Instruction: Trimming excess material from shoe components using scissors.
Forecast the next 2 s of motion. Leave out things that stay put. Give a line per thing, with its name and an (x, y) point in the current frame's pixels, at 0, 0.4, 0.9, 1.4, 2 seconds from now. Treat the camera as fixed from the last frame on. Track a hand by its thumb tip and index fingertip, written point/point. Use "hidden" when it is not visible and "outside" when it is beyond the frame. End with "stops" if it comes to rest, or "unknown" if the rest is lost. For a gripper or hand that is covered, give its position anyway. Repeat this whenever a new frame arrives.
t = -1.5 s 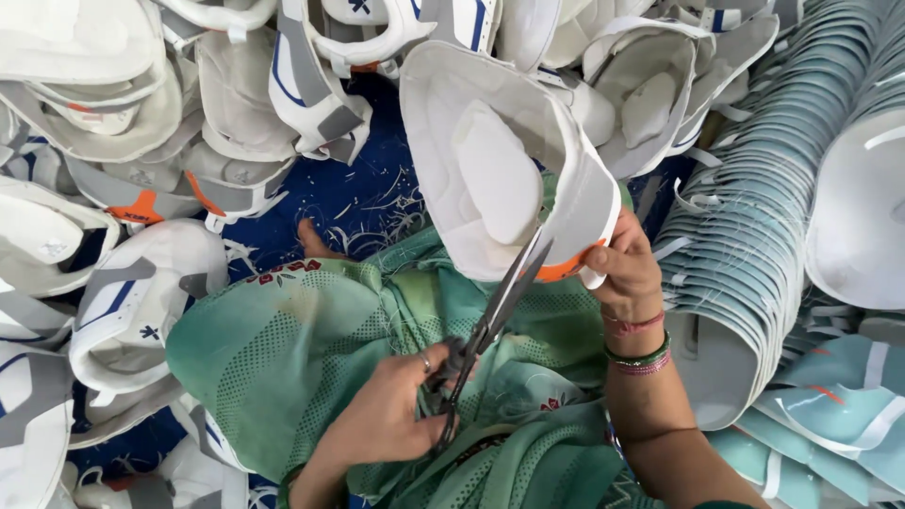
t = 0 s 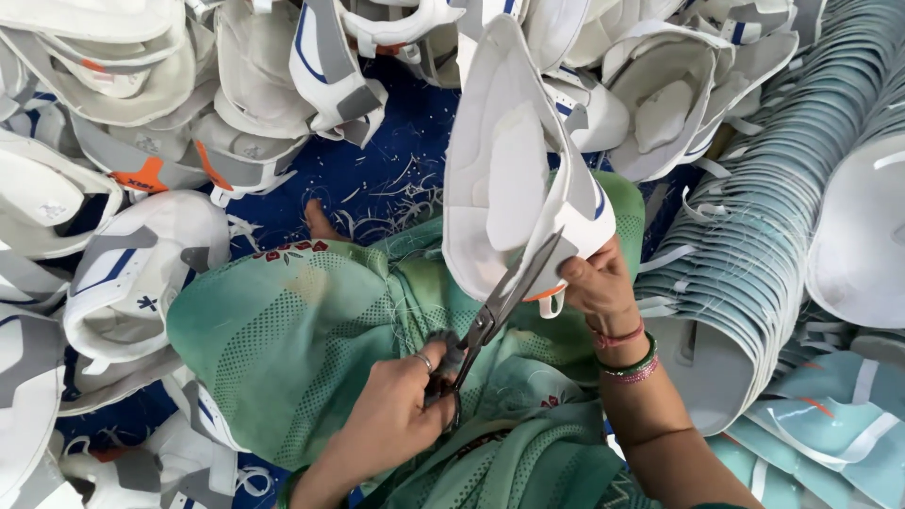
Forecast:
large metal scissors: (485, 324) (475, 314) (472, 306) (456, 293) (447, 290)
white shoe upper with grey, blue and orange trim: (523, 173) (511, 165) (518, 164) (550, 149) (545, 156)
left hand: (446, 400)/(445, 361) (452, 399)/(452, 345) (450, 388)/(444, 327) (453, 372)/(462, 336) (440, 381)/(452, 353)
right hand: (570, 268)/(560, 219) (534, 287)/(525, 249) (525, 289)/(517, 264) (511, 279)/(508, 258) (507, 290)/(505, 267)

